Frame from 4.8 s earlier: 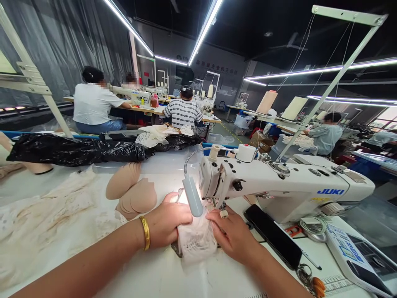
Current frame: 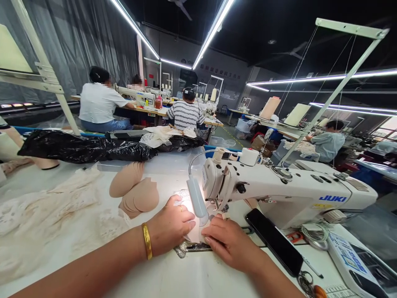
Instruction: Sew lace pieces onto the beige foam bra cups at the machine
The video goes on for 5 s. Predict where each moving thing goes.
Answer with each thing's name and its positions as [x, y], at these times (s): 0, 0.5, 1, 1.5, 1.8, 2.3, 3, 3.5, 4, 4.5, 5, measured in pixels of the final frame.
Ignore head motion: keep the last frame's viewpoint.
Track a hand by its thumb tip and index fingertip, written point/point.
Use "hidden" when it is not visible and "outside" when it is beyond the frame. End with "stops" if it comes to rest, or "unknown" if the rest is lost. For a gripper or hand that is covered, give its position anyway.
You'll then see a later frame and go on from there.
lace piece with beige foam cup: [194, 222] [191, 217] [188, 205] [181, 193] stops
cream lace piece: [109, 225] [109, 225] [109, 225] [109, 225] [82, 277] outside outside outside outside outside hidden
beige foam cup: hidden hidden hidden hidden hidden hidden hidden hidden hidden [169, 249] outside
left hand: [181, 228]/[185, 231] [193, 238]/[187, 242] [191, 220]/[188, 225] [176, 272]/[178, 257] outside/[142, 291] [155, 297]/outside [154, 254]/[145, 265] [139, 213]/[136, 211] unknown
right hand: [209, 237]/[203, 239] [208, 237]/[202, 239] [208, 228]/[201, 225] [208, 228]/[201, 225] [204, 235]/[197, 236] [178, 278]/[177, 245] [174, 269]/[180, 260] [180, 233]/[180, 245] [178, 234]/[178, 246] [174, 256]/[174, 250] outside

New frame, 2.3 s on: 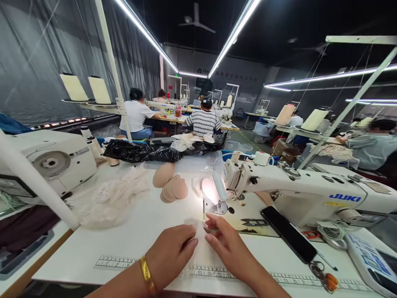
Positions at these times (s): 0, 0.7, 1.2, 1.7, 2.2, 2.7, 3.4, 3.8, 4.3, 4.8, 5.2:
cream lace piece: [194, 236] [198, 244] [193, 242] [194, 241] [196, 245] [207, 267] [211, 219] [217, 208] [223, 206] [224, 205] [219, 198]
beige foam cup: hidden hidden hidden hidden [202, 217] [207, 249] [208, 220] hidden hidden hidden hidden
left hand: [196, 239]/[188, 248] [197, 210]/[189, 221] [181, 193]/[177, 193] unknown
right hand: [209, 234]/[206, 218] [209, 222]/[210, 223] [208, 208]/[208, 218] [207, 210]/[206, 219] [207, 219]/[205, 219] [220, 243]/[209, 242] [217, 218]/[217, 225] [224, 215]/[217, 219] [230, 221]/[223, 225] [230, 219]/[220, 217] [229, 215]/[222, 213]

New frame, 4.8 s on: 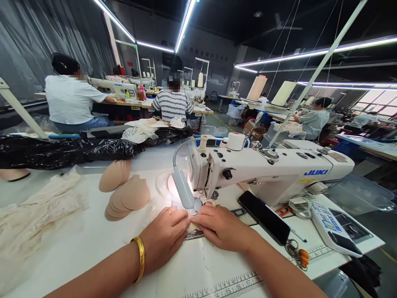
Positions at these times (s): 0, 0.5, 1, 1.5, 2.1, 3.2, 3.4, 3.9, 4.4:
cream lace piece: [189, 222] [184, 209] [179, 204] [168, 208] [152, 288] [169, 286] [171, 282] [186, 258] [186, 250]
beige foam cup: hidden hidden hidden hidden [160, 282] [178, 278] [178, 275] [192, 235] [188, 225]
left hand: [184, 229]/[191, 231] [185, 220]/[189, 222] [186, 214]/[187, 217] [169, 215]/[182, 213] [134, 259]/[139, 254] [159, 269]/[176, 254] [164, 263]/[178, 250] [182, 264]/[176, 273] [177, 253]/[179, 264]
right hand: [204, 226]/[192, 226] [203, 219]/[194, 219] [203, 216]/[193, 217] [195, 222]/[189, 221] outside/[181, 264] [195, 291]/[202, 239] [196, 291]/[203, 236] [195, 220]/[195, 228] [206, 216]/[196, 221]

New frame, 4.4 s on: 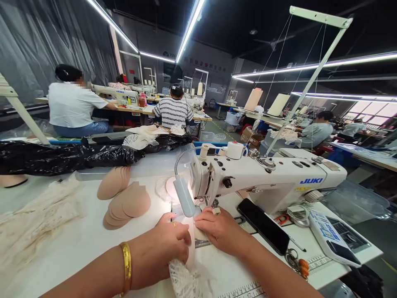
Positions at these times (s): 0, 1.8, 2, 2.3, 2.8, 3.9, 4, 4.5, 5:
cream lace piece: [186, 261] [190, 248] [190, 243] [192, 237] [193, 225] [190, 232] [188, 227] [191, 225] [192, 225]
beige foam cup: [188, 233] [186, 225] [185, 221] [183, 216] [177, 205] [191, 238] [189, 234] [193, 230] [194, 230]
left hand: [177, 264]/[180, 276] [167, 234]/[175, 242] [170, 228]/[175, 236] [179, 222]/[177, 236] [184, 219]/[185, 232] [177, 242]/[182, 246] [173, 235]/[185, 233] [178, 222]/[183, 232] [182, 224]/[186, 235]
right hand: [206, 224]/[196, 230] [205, 242]/[199, 254] [208, 238]/[200, 247] [211, 232]/[201, 236] [210, 214]/[202, 215] [210, 221]/[199, 227] [208, 220]/[196, 221] [210, 223]/[194, 218] [211, 220]/[195, 214]

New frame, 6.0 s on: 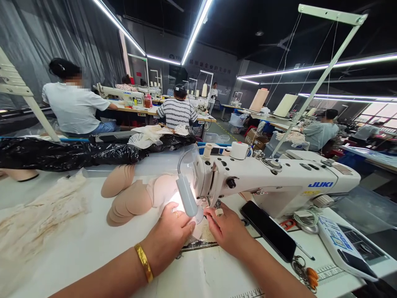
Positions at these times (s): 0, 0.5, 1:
cream lace piece: [196, 223] [188, 217] [169, 191]
left hand: [184, 226]/[188, 235] [180, 231]/[181, 240] [169, 198]/[173, 205]
right hand: [212, 216]/[204, 216] [209, 230]/[199, 232] [207, 226]/[196, 225]

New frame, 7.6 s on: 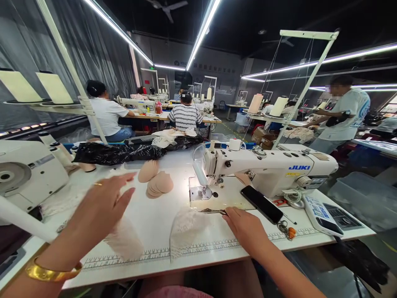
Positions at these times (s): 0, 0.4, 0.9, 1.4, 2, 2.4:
dark thread snips: [214, 211] [238, 206] stops
cream lace piece: [188, 232] [200, 230] [180, 241] [176, 240] [176, 239] [178, 226]
cream lace piece: [124, 238] [119, 224] stops
left hand: [142, 192]/[146, 186] [186, 233]/[186, 241] [185, 209]/[181, 217] [177, 256]/[183, 222] [178, 222]/[172, 239] unknown
right hand: [224, 214]/[225, 218] [221, 231]/[215, 218] [194, 237]/[187, 216] [189, 243]/[184, 232] [180, 241]/[179, 223] [190, 198]/[188, 210]

